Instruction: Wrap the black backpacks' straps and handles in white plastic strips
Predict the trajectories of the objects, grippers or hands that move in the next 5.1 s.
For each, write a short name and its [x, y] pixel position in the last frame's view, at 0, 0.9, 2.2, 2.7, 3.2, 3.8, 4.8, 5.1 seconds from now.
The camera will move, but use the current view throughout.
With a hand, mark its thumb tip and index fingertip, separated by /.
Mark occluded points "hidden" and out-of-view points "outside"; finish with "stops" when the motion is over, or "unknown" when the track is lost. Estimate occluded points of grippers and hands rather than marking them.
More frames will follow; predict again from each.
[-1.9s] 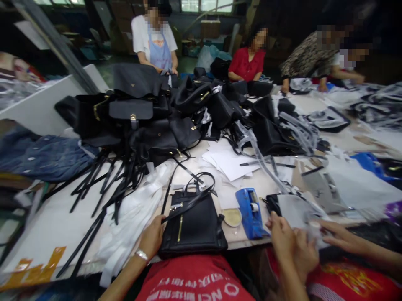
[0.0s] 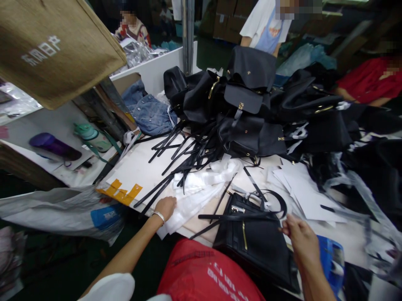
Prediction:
black backpack with gold zipper: [256, 244] [256, 244] [255, 241] [256, 241] [255, 233] [253, 228] stops
white plastic strip sleeve: [179, 212] [187, 209] [186, 211] [191, 205] [202, 206] [203, 201] [211, 205] [212, 204]
left hand: [176, 206]/[176, 205] [190, 192]/[190, 197] [189, 198]/[189, 201] [186, 201]/[189, 189] [205, 212]/[202, 209] [205, 189]/[205, 193] [214, 201]/[210, 204] [212, 206]/[210, 211]

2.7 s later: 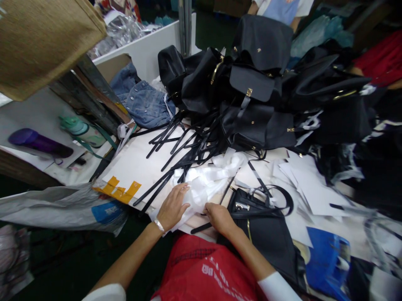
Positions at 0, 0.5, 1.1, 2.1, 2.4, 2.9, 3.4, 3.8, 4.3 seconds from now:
black backpack with gold zipper: [263, 242] [262, 236] [261, 232] stops
white plastic strip sleeve: [193, 207] [205, 208] [206, 202] [215, 206] [216, 206] [208, 207] [210, 211] [204, 204] [199, 203]
left hand: [188, 203]/[191, 190] [209, 214]/[205, 210] [209, 190]/[208, 194] [219, 204]/[214, 207] [216, 209]/[214, 214] [202, 197]/[204, 202] [213, 213]/[211, 207] [205, 205]/[203, 208] [196, 199]/[197, 203]
right hand: [206, 211]/[206, 214] [215, 211]/[214, 212] [219, 217]/[209, 208] [219, 213]/[219, 216] [224, 208]/[220, 203] [219, 209]/[221, 215] [215, 207]/[219, 215] [217, 204]/[215, 202] [219, 213]/[219, 212]

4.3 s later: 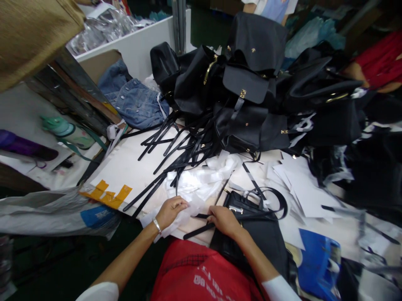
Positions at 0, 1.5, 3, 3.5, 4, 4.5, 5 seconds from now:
black backpack with gold zipper: [253, 236] [259, 237] [259, 244] [252, 237] [251, 238] [257, 242] [258, 241]
white plastic strip sleeve: [190, 209] [208, 218] [201, 215] [189, 213] [189, 217] [202, 219] [199, 214]
left hand: [187, 205]/[189, 209] [210, 215]/[209, 219] [203, 217]/[202, 211] [189, 206]/[189, 211] [190, 216]/[190, 219] [203, 215]/[202, 219] [199, 209]/[200, 213]
right hand: [212, 218]/[212, 217] [224, 222]/[221, 213] [204, 209]/[207, 219] [200, 215]/[200, 215] [219, 220]/[215, 222] [219, 220]/[215, 221] [233, 222]/[229, 222]

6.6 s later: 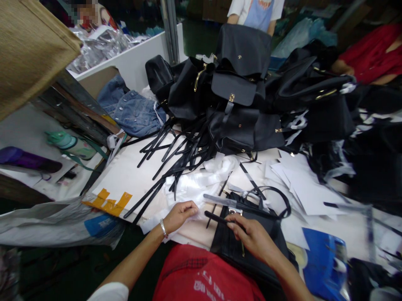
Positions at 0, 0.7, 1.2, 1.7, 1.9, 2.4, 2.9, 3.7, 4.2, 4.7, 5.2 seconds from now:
black backpack with gold zipper: [252, 239] [252, 238] [256, 243] [260, 244] [261, 245] [263, 244] [263, 241] [258, 236] [257, 231] [266, 247] [276, 266]
white plastic strip sleeve: [198, 213] [199, 228] [203, 228] [205, 230] [206, 234] [210, 238] [222, 230] [235, 202] [238, 211] [218, 261] outside
left hand: [197, 211]/[197, 215] [201, 232]/[206, 219] [205, 239]/[207, 227] [207, 223]/[208, 225] [208, 232]/[208, 230] [212, 234]/[209, 236] [223, 223]/[221, 231] [235, 199]/[235, 202] [243, 218]/[240, 209] [198, 274]/[188, 269] unknown
right hand: [232, 225]/[226, 222] [228, 231]/[222, 230] [230, 231]/[224, 230] [231, 233]/[224, 231] [229, 237]/[223, 233] [235, 243]/[228, 236] [227, 235]/[224, 213] [241, 204]/[240, 201] [240, 219]/[240, 221] [259, 264]/[264, 268] [247, 268]/[244, 266]

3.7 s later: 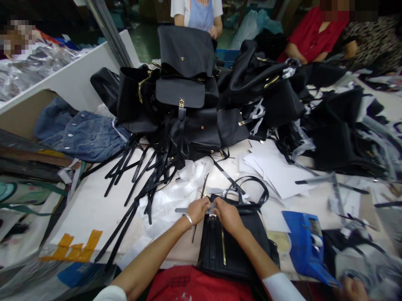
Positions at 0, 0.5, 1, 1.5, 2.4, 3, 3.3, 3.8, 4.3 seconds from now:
black backpack with gold zipper: [236, 240] [226, 242] [234, 260] [247, 276] [250, 273] [252, 276] [252, 268] [253, 265] [253, 259]
white plastic strip sleeve: [210, 209] [207, 223] [190, 291] outside outside outside [204, 292] [204, 284] [208, 267]
left hand: [209, 206]/[210, 209] [212, 230]/[210, 219] outside unknown
right hand: [216, 210]/[215, 206] [209, 232]/[211, 233] [229, 283]/[235, 285] [219, 290]/[218, 287] [231, 290]/[231, 278] [228, 284]/[221, 269] [228, 282]/[223, 269] [232, 248]/[228, 247] [230, 237]/[226, 236]

